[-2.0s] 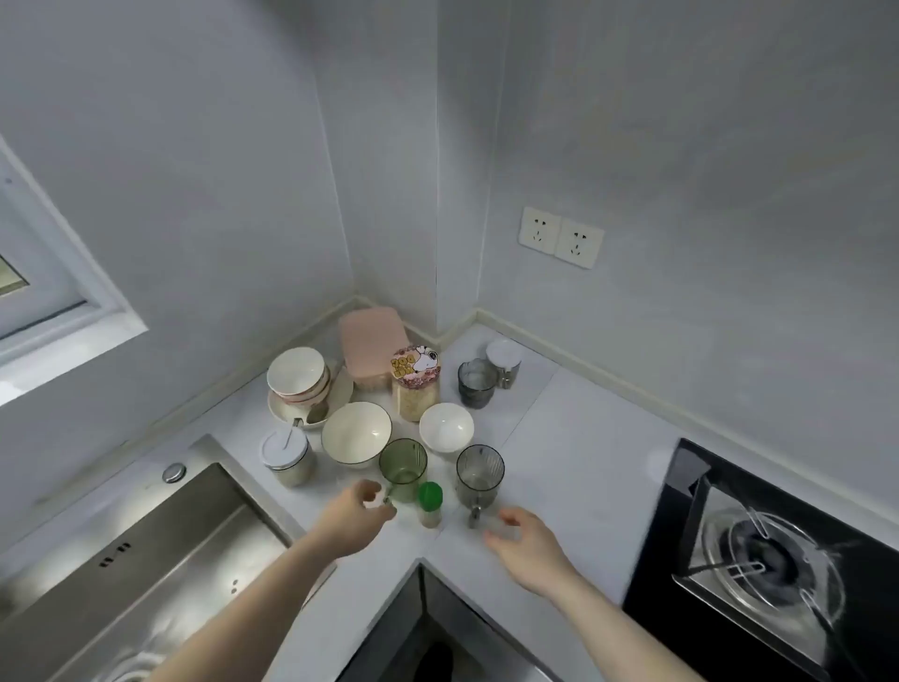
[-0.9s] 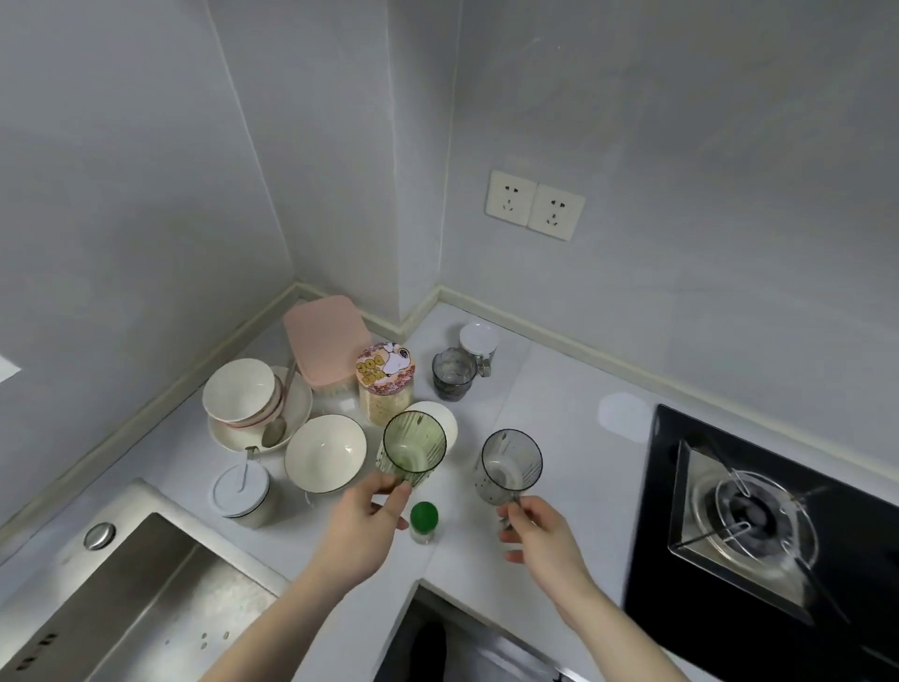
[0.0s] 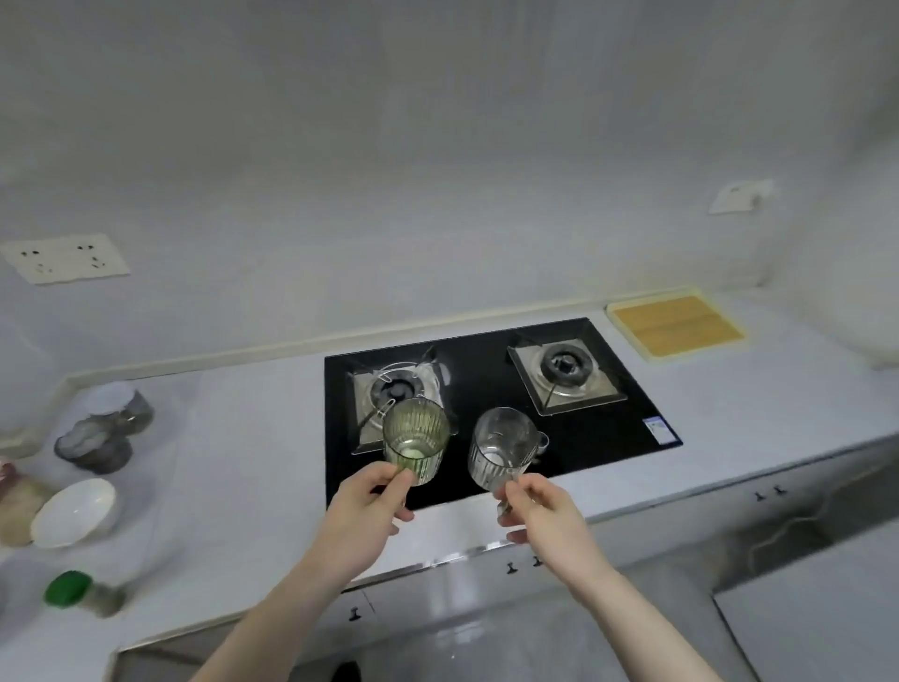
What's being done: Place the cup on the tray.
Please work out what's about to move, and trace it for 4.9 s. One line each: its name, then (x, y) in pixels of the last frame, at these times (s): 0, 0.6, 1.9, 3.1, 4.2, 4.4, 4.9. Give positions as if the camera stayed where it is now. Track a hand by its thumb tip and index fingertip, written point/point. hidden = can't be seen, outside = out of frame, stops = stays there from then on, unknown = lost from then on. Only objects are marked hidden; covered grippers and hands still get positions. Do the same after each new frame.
green ribbed glass mug: (416, 439) (648, 395) (745, 381) (697, 315) (685, 323) stops
gray ribbed glass mug: (501, 449) (738, 425) (824, 371) (772, 323) (704, 317) (703, 320) (721, 317)
left hand: (407, 473)/(415, 484) (643, 415)/(647, 425) (747, 399)/(755, 408) (711, 325)/(702, 332) (691, 345)/(686, 343) (694, 346)/(690, 342) (703, 365)/(700, 357)
right hand: (509, 488)/(501, 504) (737, 459)/(723, 471) (833, 394)/(829, 402) (782, 344)/(772, 346) (708, 336)/(700, 341) (710, 340)/(700, 346) (735, 344)/(734, 337)

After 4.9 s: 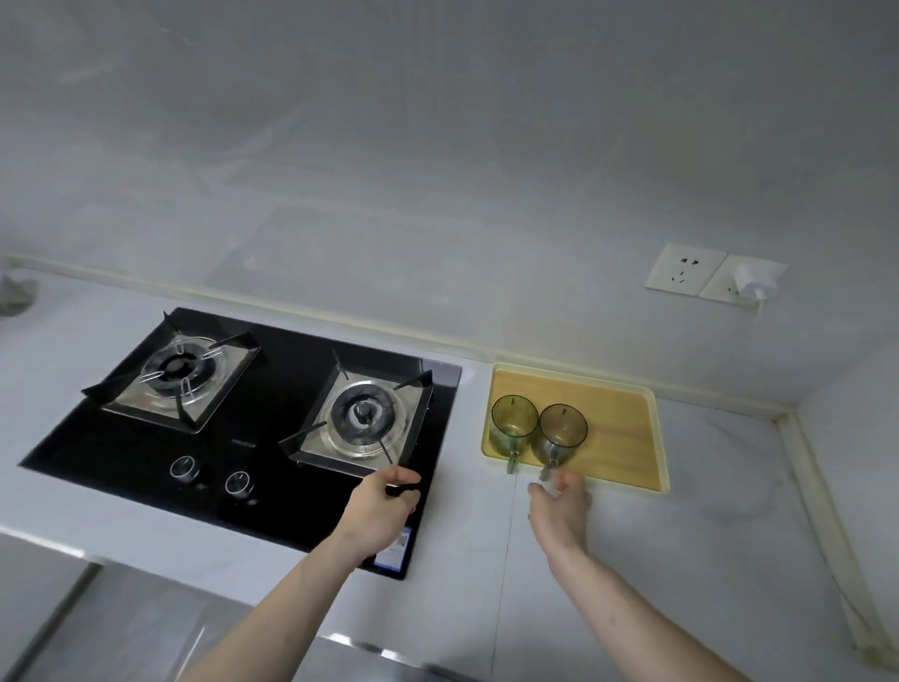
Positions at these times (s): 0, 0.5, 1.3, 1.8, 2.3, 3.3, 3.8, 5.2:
left hand: (413, 494)/(419, 482) (164, 527)/(172, 509) outside outside outside outside outside outside
right hand: (535, 487)/(549, 476) (258, 489)/(261, 460) outside outside outside outside outside outside

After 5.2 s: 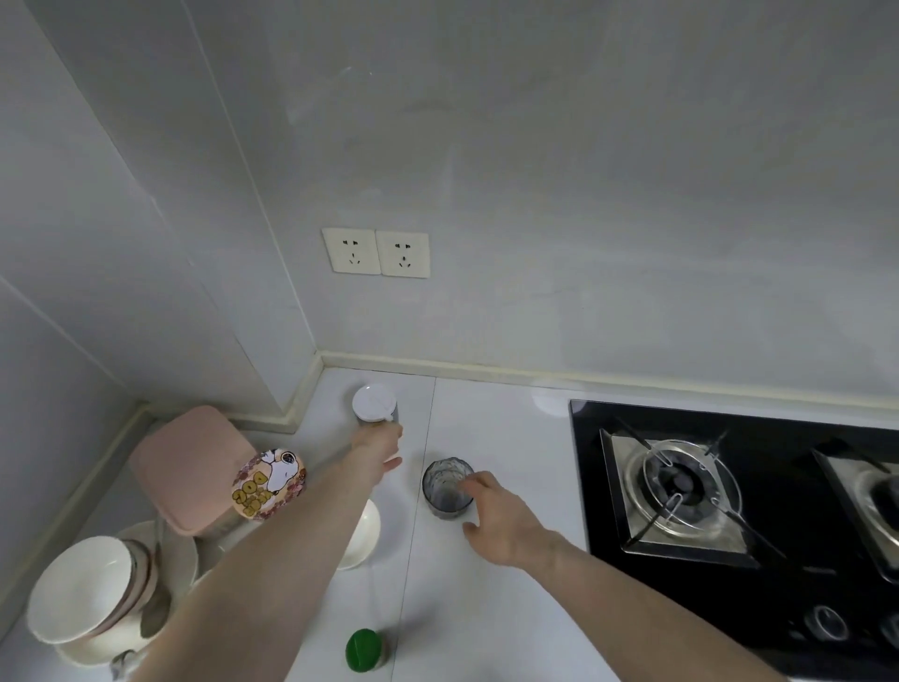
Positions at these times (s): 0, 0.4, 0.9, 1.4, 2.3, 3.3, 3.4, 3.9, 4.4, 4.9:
dark textured glass cup: (448, 487) (450, 486) (464, 507) (587, 546) outside outside outside outside outside outside
glass seasoning jar with white lid: (375, 408) (375, 406) (408, 452) (498, 494) outside outside outside outside outside outside
left hand: (402, 436)/(398, 428) (402, 418)/(400, 419) (393, 465)/(400, 470) (485, 518)/(489, 525) outside outside outside outside outside outside
right hand: (472, 520)/(461, 485) (469, 530)/(452, 500) (474, 532)/(471, 532) (602, 577)/(610, 582) outside outside outside outside outside outside

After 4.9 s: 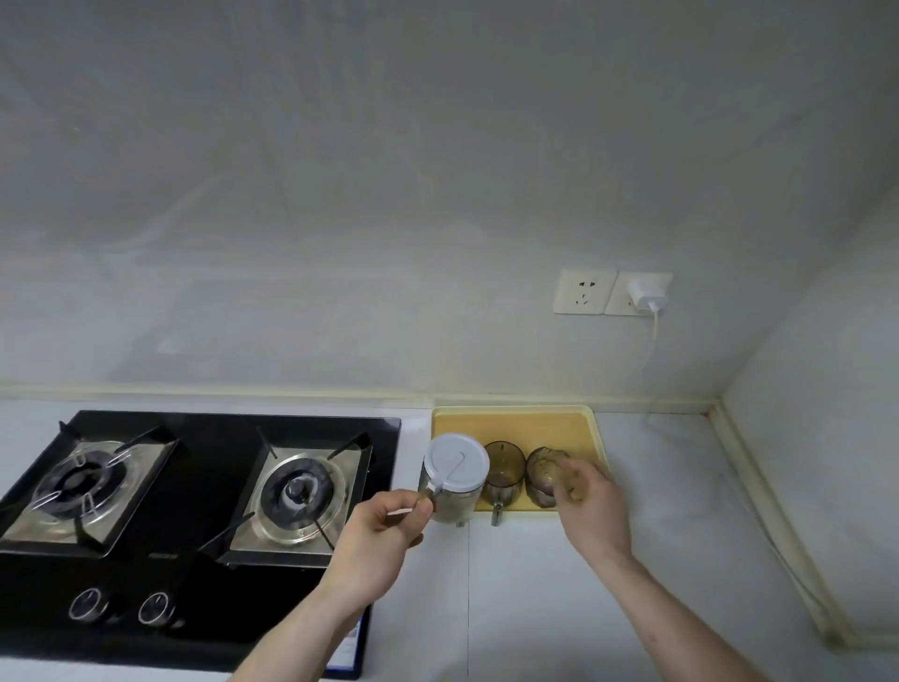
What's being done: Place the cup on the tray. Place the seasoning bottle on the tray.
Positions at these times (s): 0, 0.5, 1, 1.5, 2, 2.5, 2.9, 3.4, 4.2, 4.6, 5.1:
glass seasoning jar with white lid: (455, 477) (502, 478) (595, 456) (610, 467) (594, 474) (598, 475) stops
left hand: (430, 501)/(435, 508) (462, 499)/(470, 498) (463, 476)/(466, 466) (434, 481)/(439, 469) (436, 490)/(439, 476) (408, 515)/(410, 498) (197, 605)/(196, 581) outside outside outside outside
right hand: (554, 481)/(553, 467) (503, 509)/(506, 435) (591, 488)/(585, 427) (625, 483)/(594, 425) (614, 493)/(572, 426) (565, 463)/(535, 405) (308, 558)/(261, 511) outside outside outside outside

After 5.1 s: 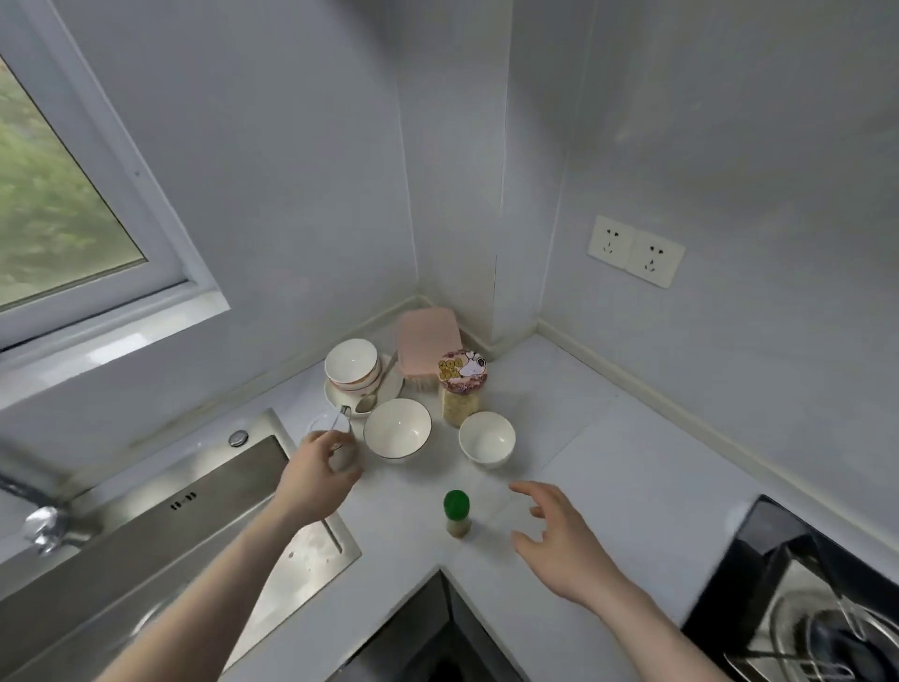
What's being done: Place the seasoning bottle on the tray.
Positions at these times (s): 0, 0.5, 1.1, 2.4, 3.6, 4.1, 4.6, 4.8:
glass seasoning jar with white lid: (333, 437) (337, 432) (320, 439) outside hidden hidden hidden hidden
left hand: (358, 467)/(355, 443) (350, 440)/(334, 409) (336, 449)/(310, 419) unknown
right hand: (515, 530)/(510, 483) (448, 511)/(441, 473) (460, 527)/(456, 503) unknown

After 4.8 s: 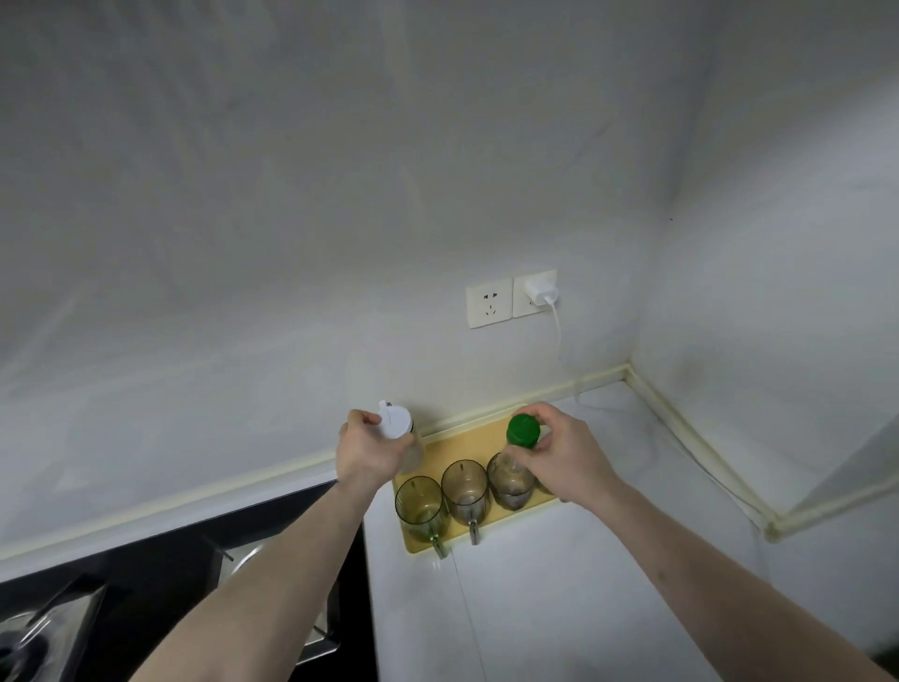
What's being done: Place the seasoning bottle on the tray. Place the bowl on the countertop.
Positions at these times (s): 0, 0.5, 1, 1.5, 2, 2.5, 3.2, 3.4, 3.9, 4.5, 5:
glass seasoning jar with white lid: (398, 430) (406, 435) (408, 445) (413, 452) (416, 461) (416, 459) (416, 459) (416, 459) hidden hidden hidden
small spice bottle with green cap: (521, 437) (486, 404) (470, 417) (470, 423) (460, 424) (421, 473) (284, 645) hidden hidden hidden hidden
left hand: (417, 435)/(379, 421) (426, 434)/(390, 425) (429, 447)/(395, 434) (435, 456)/(399, 444) (412, 438)/(394, 439) (363, 488)/(361, 471) outside outside unknown
right hand: (509, 449)/(513, 422) (475, 426)/(475, 404) (464, 440)/(459, 419) (469, 443)/(462, 424) (459, 444)/(454, 424) (434, 445)/(425, 422) outside outside unknown

